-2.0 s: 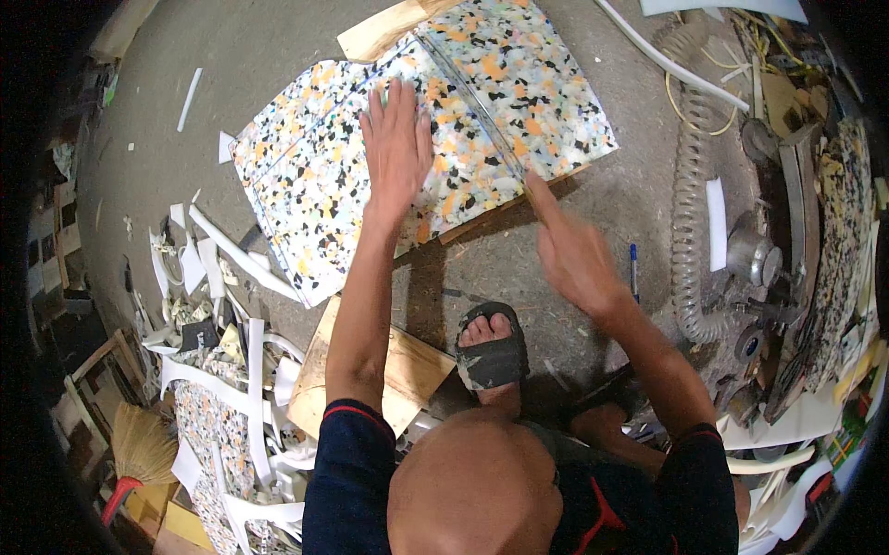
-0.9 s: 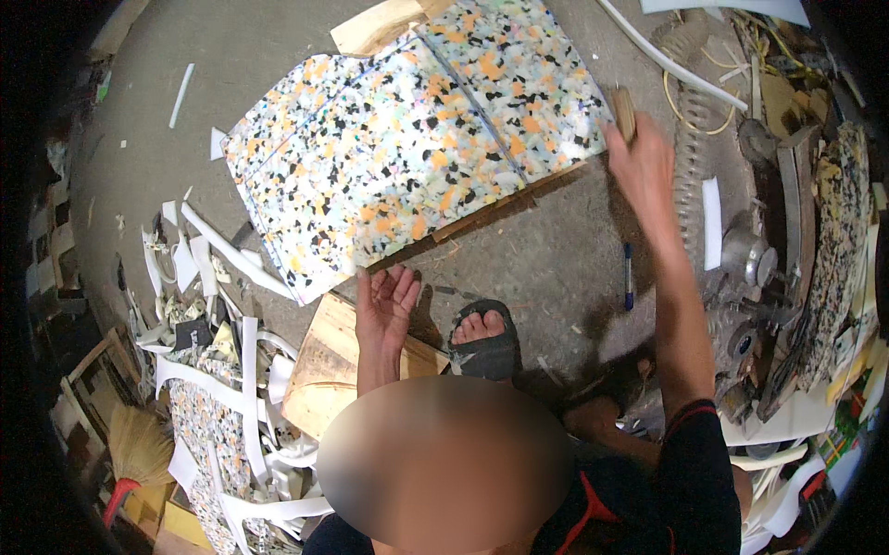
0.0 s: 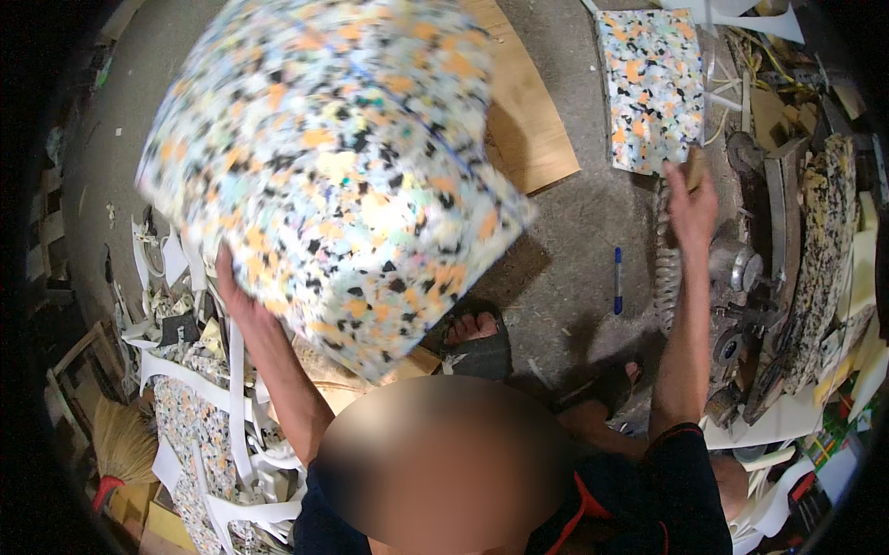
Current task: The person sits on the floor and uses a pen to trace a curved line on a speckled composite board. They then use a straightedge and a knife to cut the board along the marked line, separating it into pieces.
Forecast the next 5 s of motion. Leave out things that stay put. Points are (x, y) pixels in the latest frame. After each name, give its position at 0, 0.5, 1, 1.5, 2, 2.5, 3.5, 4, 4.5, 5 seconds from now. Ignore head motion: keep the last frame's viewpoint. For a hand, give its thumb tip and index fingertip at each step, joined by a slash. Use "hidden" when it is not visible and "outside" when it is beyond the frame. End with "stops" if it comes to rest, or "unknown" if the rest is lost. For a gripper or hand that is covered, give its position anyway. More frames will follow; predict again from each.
long knife with wooden handle: (702, 122) (577, 130) (501, 126) (472, 103) (455, 102) (455, 103) (443, 92) (442, 89) (443, 91) (447, 95)
large speckled foam board: (333, 173) (398, 144) stops
left hand: (226, 248)/(241, 222) (295, 155)/(301, 152) (301, 156)/(285, 163) (394, 42)/(385, 21) stops
right hand: (669, 164)/(681, 165) (578, 202)/(591, 169) (526, 219)/(538, 160) (500, 192)/(499, 139) (486, 177)/(481, 124) (487, 178)/(478, 125) (476, 164)/(461, 104) (472, 152)/(459, 99) (474, 157)/(460, 101) (481, 160)/(465, 106)

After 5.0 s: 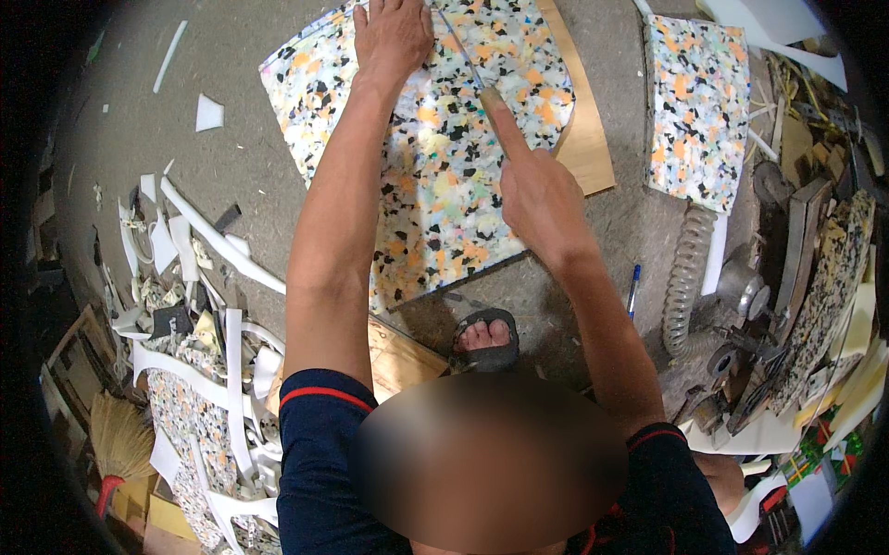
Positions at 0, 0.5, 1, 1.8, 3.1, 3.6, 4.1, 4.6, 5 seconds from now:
long knife with wooden handle: (482, 86) (485, 85) (490, 96) (491, 100) (500, 124) (492, 111) (500, 132) (524, 175) (528, 198)
right hand: (513, 165)/(502, 102) (513, 166)/(504, 103) (519, 175)/(513, 110) (521, 175)/(513, 114) (527, 203)/(519, 144) (521, 192)/(514, 134) (531, 215)/(523, 157) (543, 254)/(546, 201) (547, 279)/(549, 230)

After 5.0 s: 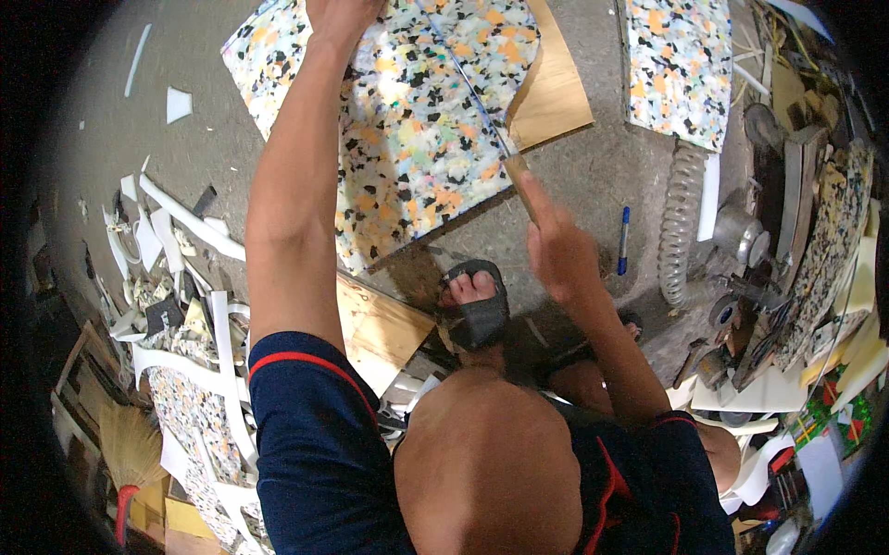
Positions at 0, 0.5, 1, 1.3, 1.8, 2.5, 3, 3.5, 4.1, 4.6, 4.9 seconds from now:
long knife with wooden handle: (501, 142) (501, 149) (500, 150) (497, 145) (512, 177) (491, 114) (478, 97) (480, 99) (486, 115) (480, 115) (508, 160)
large speckled foam board: (385, 100) (385, 100) (385, 100) (385, 100) (390, 100) (359, 66) stops
left hand: outside outside outside outside outside outside (439, 74)/(419, 35) (437, 72)/(419, 34) (440, 72)/(434, 32) stops
right hand: (530, 225)/(526, 172) (533, 232)/(526, 175) (527, 230)/(522, 174) (527, 230)/(524, 173) (537, 266)/(542, 220) (521, 203)/(520, 141) (511, 181)/(506, 120) (520, 191)/(514, 133) (524, 201)/(518, 147) (515, 201)/(507, 146) (534, 246)/(531, 197)

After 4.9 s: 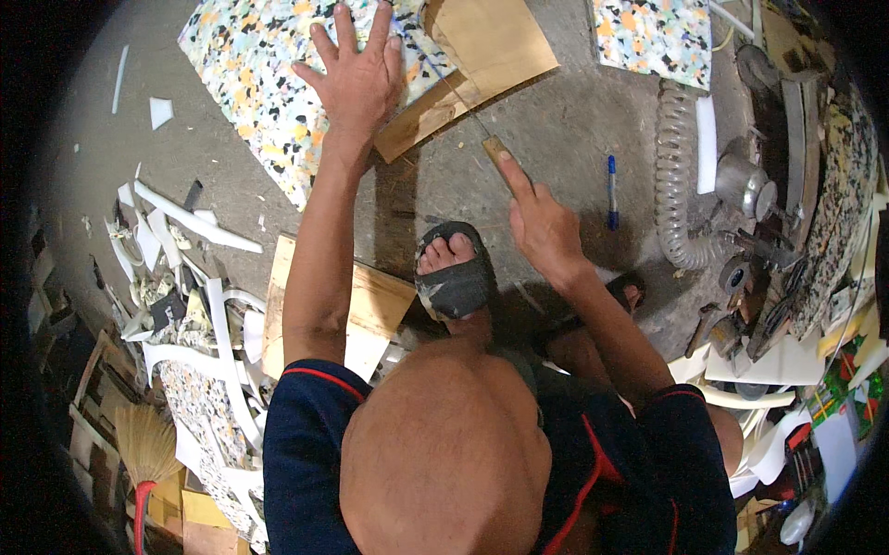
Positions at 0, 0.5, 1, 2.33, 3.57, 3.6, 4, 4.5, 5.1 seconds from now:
long knife with wooden handle: (475, 117) (488, 145) (483, 138) outside (434, 48) (436, 39) outside (539, 110) (528, 46)
large speckled foam board: (306, 49) (306, 49) (306, 49) (306, 49) (306, 49) (306, 49) (304, 62) (128, 134) (338, 57)
narrow curved speckled foam piece: hidden hidden hidden outside outside outside outside (474, 260) (460, 250)
left hand: (393, 41)/(385, 6) (389, 43)/(382, 8) (397, 135)/(365, 61) outside (276, 41)/(233, 50) (270, 61)/(226, 76) (217, 80)/(208, 115) (54, 203)/(65, 190) outside
right hand: (513, 204)/(502, 151) (524, 231)/(518, 184) (527, 228)/(521, 183) (421, 53)/outside (514, 156)/(518, 95) (517, 148)/(527, 89) outside (589, 233)/(594, 211) (552, 147)/(566, 102)

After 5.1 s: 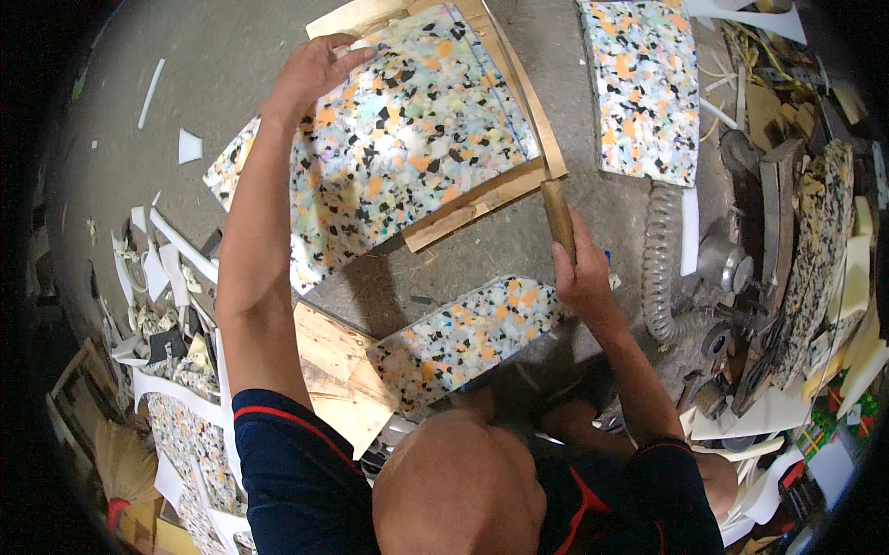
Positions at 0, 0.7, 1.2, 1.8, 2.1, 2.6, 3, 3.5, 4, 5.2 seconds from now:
long knife with wooden handle: (542, 153) (513, 133) (512, 134) (511, 131) (496, 94) (494, 87) (504, 108) (502, 106) (504, 112) (515, 137)
left hand: (368, 54)/(345, 51) (462, 48)/(442, 14) (460, 45)/(440, 11) stops
right hand: (556, 246)/(571, 206) (534, 220)/(538, 170) (527, 218)/(537, 167) (525, 216)/(535, 161) (512, 168)/(515, 115) (511, 160)/(511, 108) (521, 176)/(521, 121) (523, 173)/(522, 118) (525, 180)/(525, 122) (534, 204)/(536, 150)

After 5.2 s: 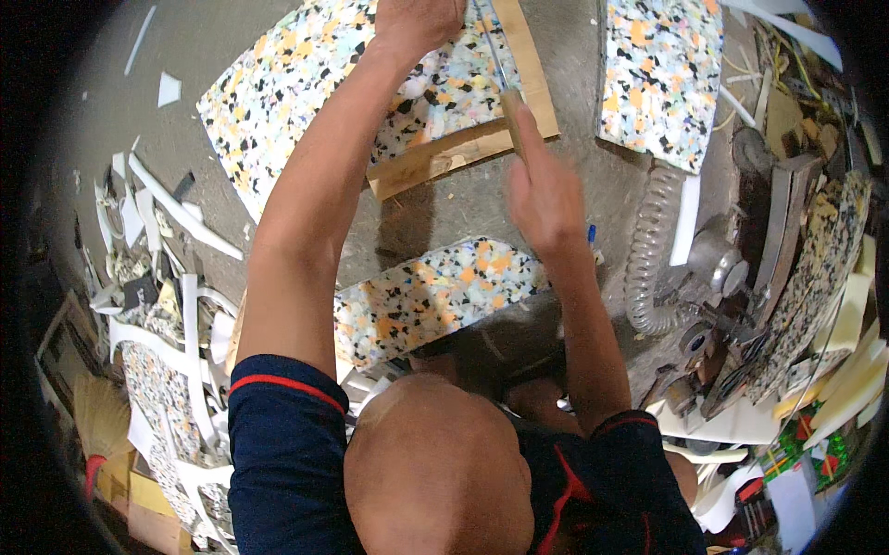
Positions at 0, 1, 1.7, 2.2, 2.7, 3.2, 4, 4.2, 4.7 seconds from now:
long knife with wooden handle: (506, 87) (509, 105) (513, 129) (514, 132) (509, 123) (514, 188) (496, 64) (490, 46) (499, 77)
left hand: outside outside (478, 61)/(466, 19) (476, 63)/(461, 17) (481, 59)/(469, 14) (476, 57)/(456, 12) (449, 42)/(415, 3) stops
right hand: (518, 162)/(528, 105) (520, 187)/(530, 130) (525, 220)/(535, 166) (525, 219)/(535, 165) (516, 211)/(525, 158) (527, 292)/(534, 252) (515, 157)/(521, 92) (507, 136)/(509, 72) (515, 172)/(525, 109)

